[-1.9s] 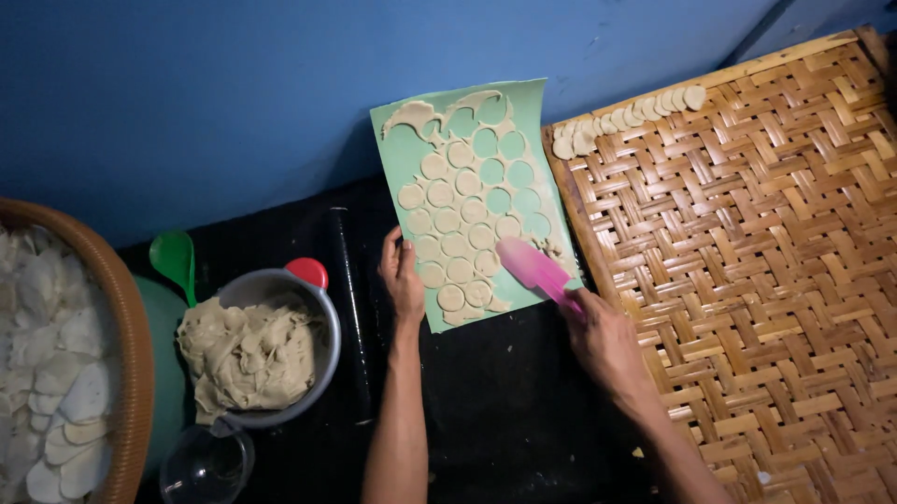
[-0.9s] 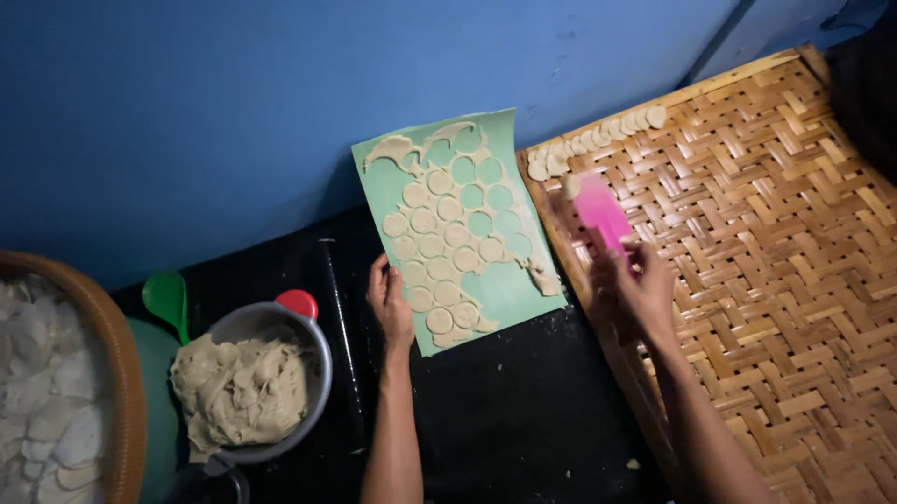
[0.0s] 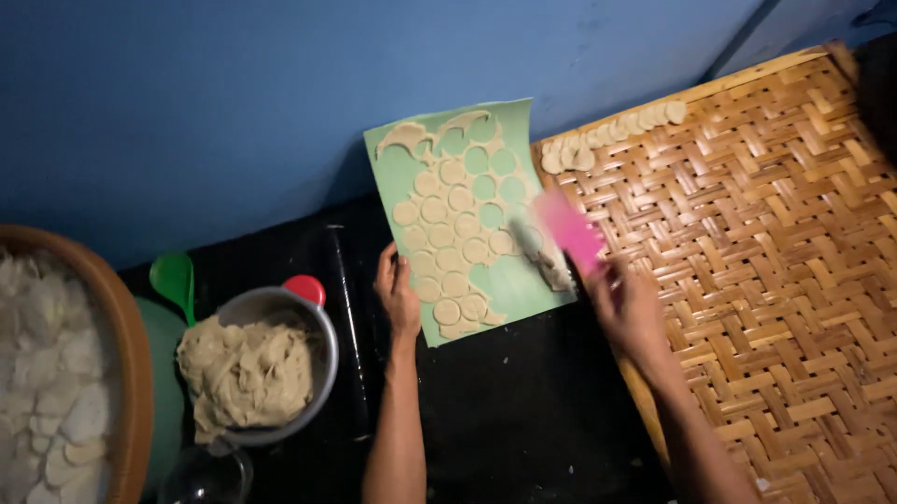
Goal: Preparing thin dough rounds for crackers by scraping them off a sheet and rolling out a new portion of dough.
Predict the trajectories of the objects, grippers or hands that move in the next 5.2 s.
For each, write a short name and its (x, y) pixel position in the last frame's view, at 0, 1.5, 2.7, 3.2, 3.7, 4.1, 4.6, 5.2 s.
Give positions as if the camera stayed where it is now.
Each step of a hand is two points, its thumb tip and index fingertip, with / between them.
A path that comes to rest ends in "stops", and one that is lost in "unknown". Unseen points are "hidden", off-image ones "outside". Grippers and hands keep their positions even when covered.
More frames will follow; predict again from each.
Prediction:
pink spatula: (570, 232) (531, 309) (567, 290) (510, 311) (525, 319) (623, 213) (631, 176) (500, 310)
thin dough round: (474, 307) (474, 307) (474, 307) (474, 307) (483, 312) (591, 184) (607, 152) (594, 155)
right hand: (595, 277)/(601, 265) (571, 339)/(571, 329) (597, 333)/(605, 322) (546, 340)/(548, 328) (565, 355)/(561, 350) (637, 255)/(644, 256) (641, 209)/(651, 210) (539, 344)/(539, 328)

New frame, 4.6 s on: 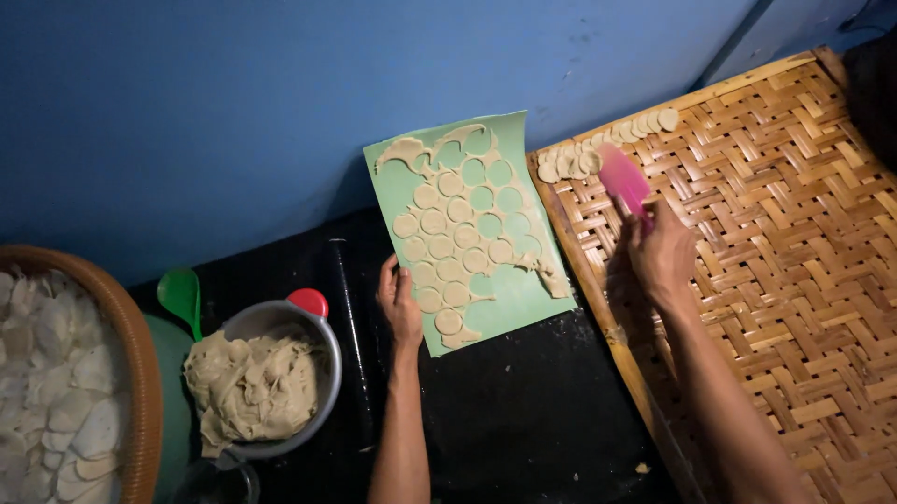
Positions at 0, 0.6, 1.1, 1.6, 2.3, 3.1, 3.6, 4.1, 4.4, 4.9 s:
pink spatula: (626, 182) (500, 317) (492, 317) (483, 322) (507, 302) (633, 178) (581, 242) (503, 317) (514, 300) (504, 307)
thin dough round: (448, 322) (448, 322) (448, 322) (448, 322) (462, 294) (610, 151) (594, 163) stops
right hand: (637, 214)/(648, 214) (539, 350)/(539, 334) (531, 348)/(533, 338) (526, 348)/(523, 335) (541, 335)/(542, 333) (640, 210)/(651, 207) (601, 283)/(604, 272) (540, 354)/(540, 342) (550, 340)/(550, 329) (537, 344)/(539, 334)

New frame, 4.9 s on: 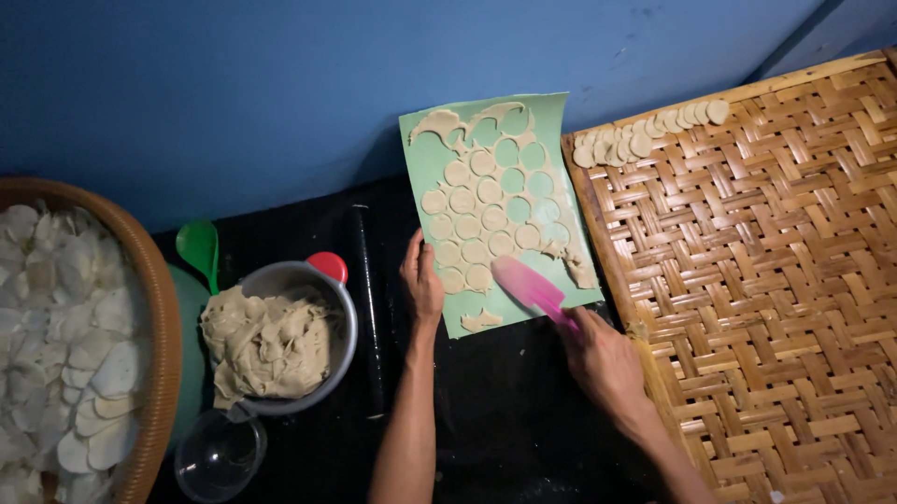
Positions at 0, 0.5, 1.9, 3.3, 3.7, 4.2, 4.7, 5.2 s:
pink spatula: (531, 287) (517, 288) (679, 173) (534, 295) (501, 292) (491, 287) (518, 286) (699, 176)
thin dough round: (478, 277) (478, 277) (652, 140) (632, 143) (632, 143) (632, 143) (632, 143) hidden
thin dough round: (451, 280) (451, 280) (451, 280) (451, 280) (451, 280) (450, 279) (473, 274) (670, 144)
right hand: (562, 328)/(566, 317) (551, 320)/(556, 313) (685, 210)/(694, 209) (574, 333)/(567, 320) (535, 324)/(538, 314) (529, 317)/(531, 307) (553, 324)/(548, 322) (704, 216)/(715, 213)

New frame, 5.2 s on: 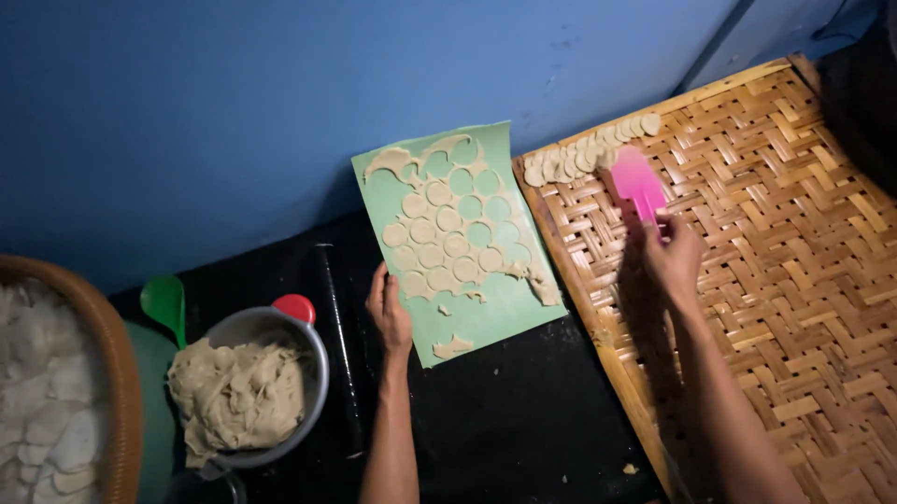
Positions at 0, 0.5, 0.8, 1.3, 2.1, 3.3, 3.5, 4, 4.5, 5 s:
pink spatula: (639, 185) (640, 166) (590, 206) (466, 300) (452, 296) (647, 169) (649, 175) (544, 251) (492, 294) (493, 335)
thin dough round: (412, 283) (412, 283) (412, 283) (412, 283) (410, 283) (624, 142) (612, 147) (612, 147) hidden hidden
right hand: (649, 221)/(658, 217) (653, 199)/(665, 195) (608, 249)/(613, 241) (497, 335)/(503, 322) (482, 327)/(486, 316) (656, 206)/(664, 203) (660, 208)/(668, 205) (572, 292)/(576, 280) (524, 329)/(527, 317) (555, 362)/(536, 342)

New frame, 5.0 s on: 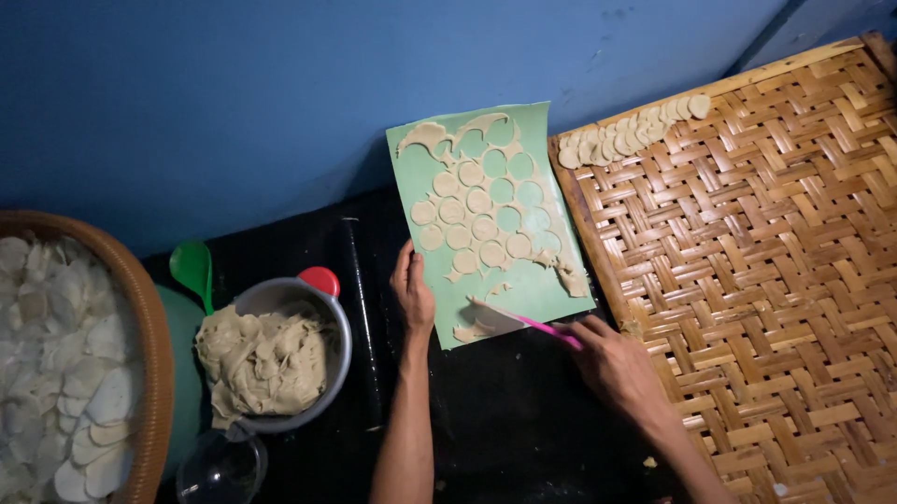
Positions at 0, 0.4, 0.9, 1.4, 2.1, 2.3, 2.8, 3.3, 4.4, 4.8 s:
pink spatula: (519, 319) (503, 294) (504, 319) (517, 284) (506, 277) (494, 288) (641, 206) (695, 148) (567, 274) (581, 246)
thin dough round: (465, 260) (465, 260) (465, 260) (465, 260) (462, 263) (452, 272) (607, 176) (670, 118) (667, 126) (667, 126)
right hand: (582, 350)/(563, 329) (537, 329)/(537, 313) (556, 343)/(542, 328) (549, 324)/(551, 306) (536, 315)/(537, 299) (531, 323)/(531, 305) (657, 249)/(661, 241) (702, 184)/(711, 181) (597, 317)/(601, 297) (605, 289)/(612, 273)

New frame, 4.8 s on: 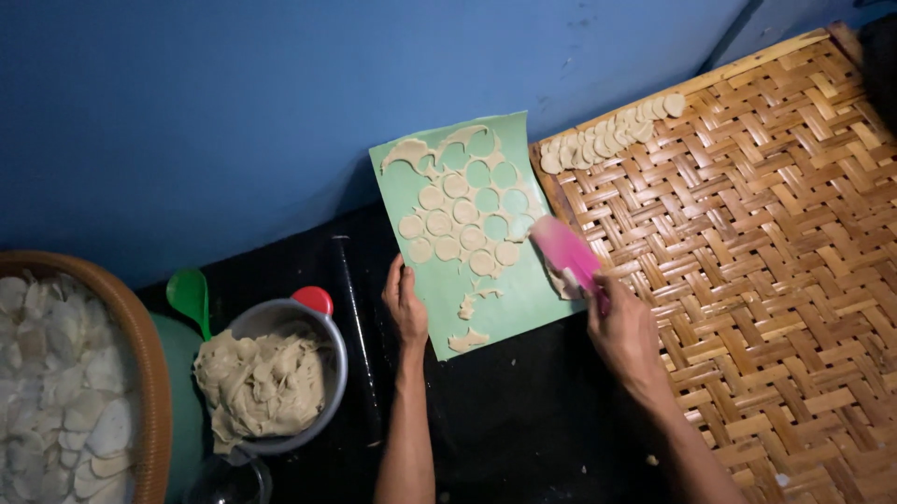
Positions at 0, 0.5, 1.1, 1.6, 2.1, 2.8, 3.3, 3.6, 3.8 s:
pink spatula: (568, 252) (558, 271) (544, 270) (669, 188) (689, 152) (537, 276) (541, 279) (558, 246) (537, 269)
thin dough round: (507, 252) (507, 252) (499, 252) (642, 156) (653, 131) stops
right hand: (593, 294)/(600, 277) (582, 306)/(586, 295) (573, 311)/(573, 297) (680, 231)/(688, 224) (697, 186)/(706, 182) (572, 312)/(576, 295) (569, 314)/(573, 303) (575, 289)/(583, 276) (565, 304)/(571, 287)

